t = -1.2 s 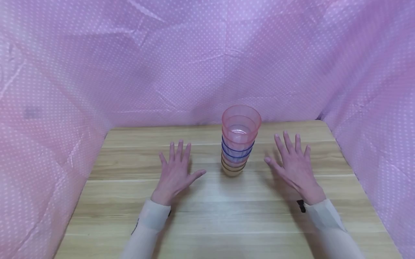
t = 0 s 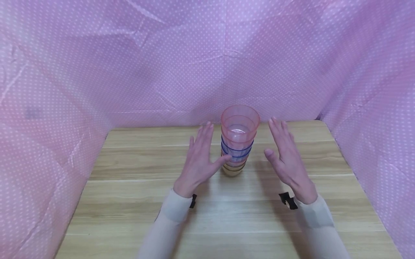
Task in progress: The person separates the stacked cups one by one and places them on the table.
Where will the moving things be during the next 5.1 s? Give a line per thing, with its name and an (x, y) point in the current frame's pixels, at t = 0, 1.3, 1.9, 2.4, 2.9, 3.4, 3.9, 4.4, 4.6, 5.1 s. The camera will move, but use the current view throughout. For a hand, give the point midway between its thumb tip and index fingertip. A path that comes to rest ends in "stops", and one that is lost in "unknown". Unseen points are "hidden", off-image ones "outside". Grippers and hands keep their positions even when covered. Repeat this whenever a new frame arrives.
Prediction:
left hand: (219, 139) (232, 133) stops
right hand: (269, 134) (248, 119) (243, 123) (242, 125) (241, 125) (242, 123) stops

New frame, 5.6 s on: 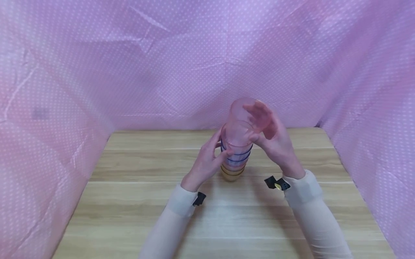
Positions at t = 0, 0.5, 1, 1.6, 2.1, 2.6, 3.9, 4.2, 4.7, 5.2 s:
translucent pink plastic cup: (248, 122) (259, 118) (282, 124) (293, 141) (281, 152) (273, 157) (266, 162) (266, 163) (266, 163) (263, 164)
right hand: (252, 118) (263, 115) (285, 124) (296, 141) (285, 151) (275, 155) (267, 161) (267, 161) (267, 160) (274, 149)

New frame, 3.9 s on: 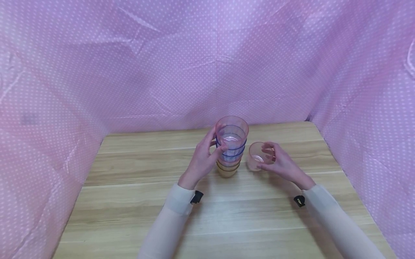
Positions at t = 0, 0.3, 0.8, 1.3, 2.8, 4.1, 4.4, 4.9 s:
right hand: (261, 156) (261, 157) (261, 155) (267, 143) (236, 135) (235, 135) (235, 135) (231, 135)

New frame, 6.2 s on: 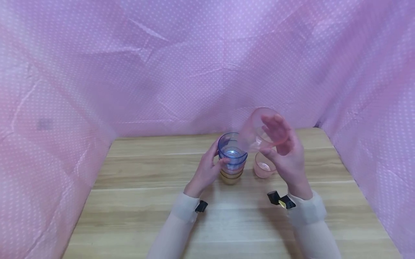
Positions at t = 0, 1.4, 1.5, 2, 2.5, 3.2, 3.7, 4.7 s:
translucent pink plastic cup: (263, 130) (296, 142) (298, 144) (299, 151) (298, 156) (293, 162) stops
right hand: (267, 133) (301, 144) (302, 146) (306, 151) (303, 155) (296, 162) (295, 164) (302, 154)

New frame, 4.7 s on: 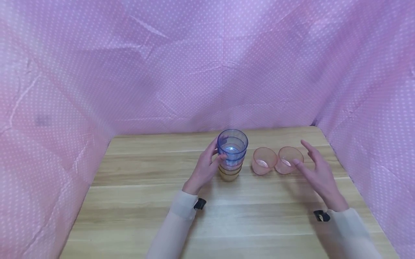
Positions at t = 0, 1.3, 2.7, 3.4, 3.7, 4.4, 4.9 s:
right hand: (299, 150) (238, 144) (235, 145) stops

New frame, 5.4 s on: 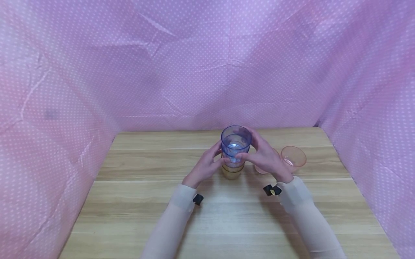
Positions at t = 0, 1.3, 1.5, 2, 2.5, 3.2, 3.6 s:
translucent blue plastic cup: (235, 141) (239, 138) (241, 135) (250, 131) (262, 132) (285, 134) (296, 136)
right hand: (236, 142) (238, 138) (241, 136) (249, 132) (262, 133) (285, 136) (296, 137)

